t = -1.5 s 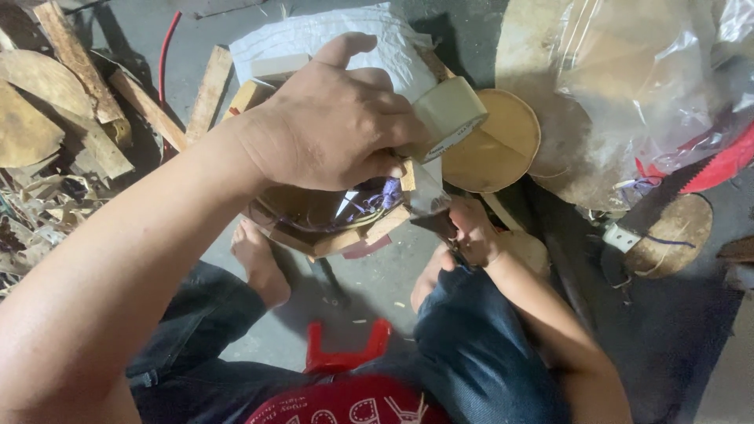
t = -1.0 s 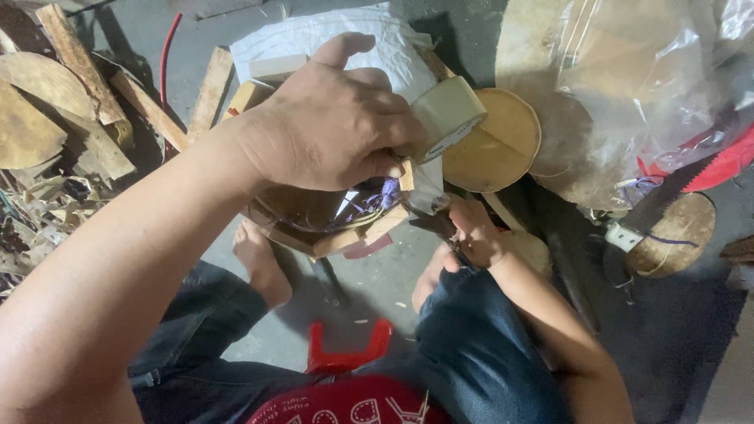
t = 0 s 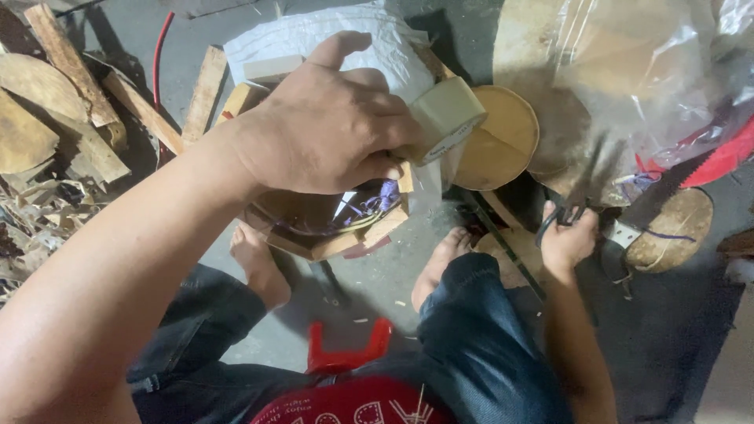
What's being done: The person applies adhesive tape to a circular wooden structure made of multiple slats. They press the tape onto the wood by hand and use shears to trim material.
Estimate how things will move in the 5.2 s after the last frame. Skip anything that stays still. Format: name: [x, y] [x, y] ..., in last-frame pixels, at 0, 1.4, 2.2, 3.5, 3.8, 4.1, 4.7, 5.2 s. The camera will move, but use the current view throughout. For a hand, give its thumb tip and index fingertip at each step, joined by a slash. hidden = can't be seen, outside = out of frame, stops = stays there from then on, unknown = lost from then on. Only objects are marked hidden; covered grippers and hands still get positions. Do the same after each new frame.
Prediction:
roll of clear tape: [447, 119] [444, 115] [448, 120] [447, 118] [438, 112] [441, 111] [504, 205] [465, 262]
scrap of clear tape: hidden [550, 197] [549, 181] [551, 93] [550, 101] stops
left hand: [394, 168]/[412, 145] [391, 164]/[404, 146] [391, 164]/[410, 143] [393, 166]/[407, 148] [391, 172]/[411, 146] [390, 172]/[397, 151] [386, 169]/[415, 120] [390, 164]/[411, 125]
right hand: [551, 205]/[576, 213] [564, 179]/[563, 173] [584, 182]/[592, 177] [518, 124]/[538, 103] [481, 132]/[456, 37] [462, 104]/[450, 60] [518, 181]/[502, 143] [474, 242]/[454, 210]

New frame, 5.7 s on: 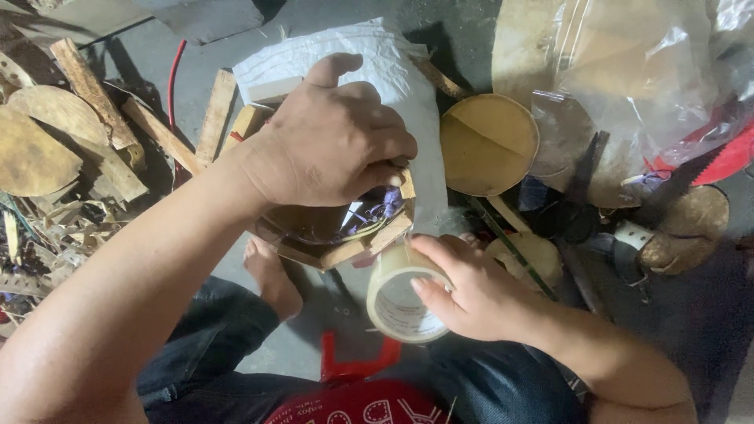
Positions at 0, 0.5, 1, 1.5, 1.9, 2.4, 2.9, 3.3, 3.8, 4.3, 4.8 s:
roll of clear tape: [410, 294] [381, 291] [368, 296] [361, 301] [371, 294] [370, 291] [347, 298] [352, 298] [348, 291] [335, 288] [344, 292]
circular wooden slat barrel: [322, 185] [323, 182] [323, 182] [323, 182] [326, 169] [299, 167] [319, 162] stops
left hand: [395, 170]/[398, 154] [398, 174]/[391, 157] [400, 176]/[397, 157] [402, 179]/[402, 156] [402, 183]/[424, 169] [369, 257]/[335, 234] [387, 240]/[367, 219] [384, 232]/[370, 212] [391, 227]/[371, 213] [394, 220]/[370, 209] [401, 212]/[372, 206]
right hand: [420, 283]/[412, 244] [397, 288]/[398, 255] [385, 291]/[394, 269] [381, 292]/[392, 269] [391, 274]/[393, 258] [384, 277]/[400, 252] [364, 300]/[387, 293] [380, 292]/[397, 292] [377, 284]/[396, 288] [363, 283]/[377, 289] [375, 286]/[377, 285]

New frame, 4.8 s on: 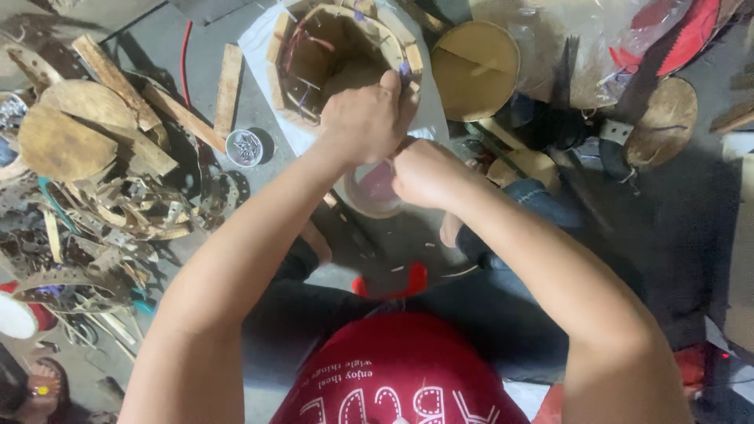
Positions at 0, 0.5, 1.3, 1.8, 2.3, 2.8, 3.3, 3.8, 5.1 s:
roll of clear tape: [377, 187] [390, 184] [426, 153] [417, 168] [387, 183] [375, 190] [367, 194] [360, 182] [324, 205]
circular wooden slat barrel: [344, 66] [341, 77] stops
left hand: [416, 96]/[390, 105] [361, 171]/[366, 114] [397, 135]/[381, 90] [414, 77]/[393, 77] [412, 77]/[389, 81] [407, 74]/[388, 81] [405, 75]/[388, 80] [435, 86]/[390, 78] [394, 111]/[377, 102]
right hand: [401, 176]/[403, 178] [400, 175]/[391, 149] [433, 125]/[417, 109] [435, 146]/[430, 135] [416, 167]/[404, 158] [406, 181]/[405, 182] [392, 186]/[386, 151] [380, 181]/[392, 121] [348, 193]/[356, 196]

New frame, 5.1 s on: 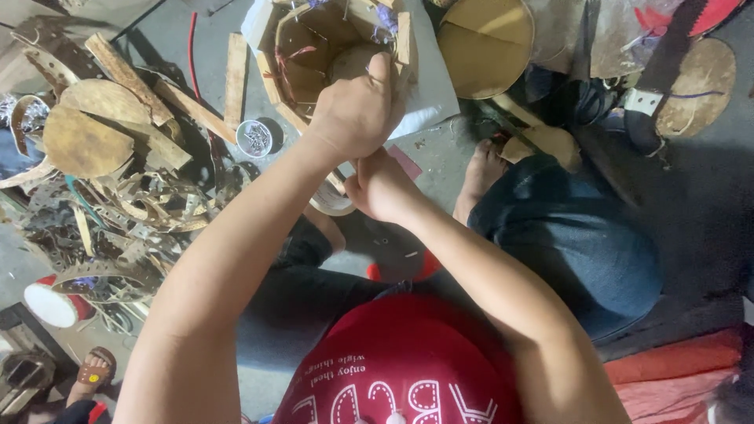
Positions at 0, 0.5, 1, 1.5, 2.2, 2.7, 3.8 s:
roll of clear tape: [332, 191] [331, 191] [332, 169] [328, 171] [324, 178] [314, 180] [312, 174]
left hand: [398, 90]/[380, 81] [395, 80]/[380, 85] [336, 138]/[319, 124] [363, 196]/[327, 164] [356, 197]/[346, 202] [339, 194]/[336, 199] [335, 192]/[333, 196]
right hand: [355, 177]/[364, 180] [342, 171]/[371, 183] [335, 176]/[354, 152] [347, 164]/[359, 144] [353, 142]/[355, 108] [344, 140]/[364, 112] [341, 137]/[357, 112]

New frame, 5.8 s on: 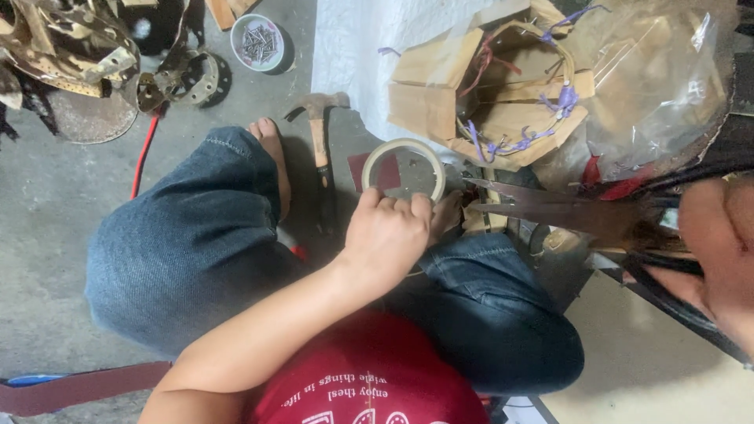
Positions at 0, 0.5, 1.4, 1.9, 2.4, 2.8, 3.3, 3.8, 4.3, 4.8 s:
roll of clear tape: [403, 175] [405, 176] [410, 178] [409, 179] [398, 178] [376, 193] [364, 190] [362, 183] [358, 215] [352, 217]
black-handled shears: [613, 219] [611, 202] [538, 166] [533, 169] [516, 165] [530, 223] [438, 206] [409, 192] [402, 188] [402, 206]
maroon sandpaper piece: [373, 172] [373, 172] [373, 172] [373, 172] [373, 172] [373, 172] [373, 172] [373, 172] [373, 172] [382, 189]
left hand: [427, 210]/[411, 217] [411, 212]/[413, 217] [417, 212]/[419, 217] [418, 211]/[422, 212] [409, 211]/[413, 205] [376, 177]/[369, 185] [358, 161]/[356, 174] [364, 170]/[344, 171] [364, 208]/[364, 190] [354, 207]/[359, 190]
right hand: [649, 246]/[700, 184] [648, 216]/[700, 170] [592, 144]/[587, 170] [606, 154]/[587, 175] [570, 156]/[556, 166] [570, 229]/[567, 226] [444, 225]/[458, 212] [404, 206]/[416, 206] [405, 196]/[405, 194] [383, 173]/[382, 172]

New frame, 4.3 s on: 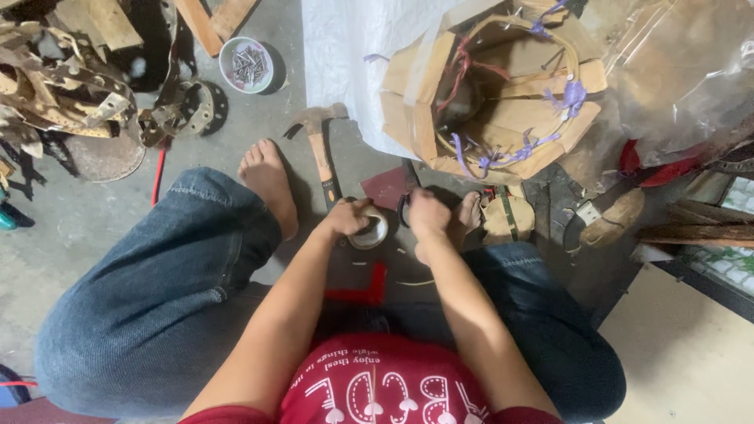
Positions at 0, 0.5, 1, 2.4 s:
roll of clear tape: [366, 227] [360, 229] [373, 206] hidden
black-handled shears: [410, 194] [412, 213] [412, 213] hidden
maroon sandpaper piece: [386, 188] [386, 200] [577, 114] [717, 92]
left hand: [371, 220]/[370, 200] [361, 219]/[366, 201] [368, 198]/[369, 181] [379, 162]/[365, 157]
right hand: [412, 204]/[413, 202] [386, 182]/[386, 182] [548, 126]/[555, 126] [710, 99]/[750, 112]

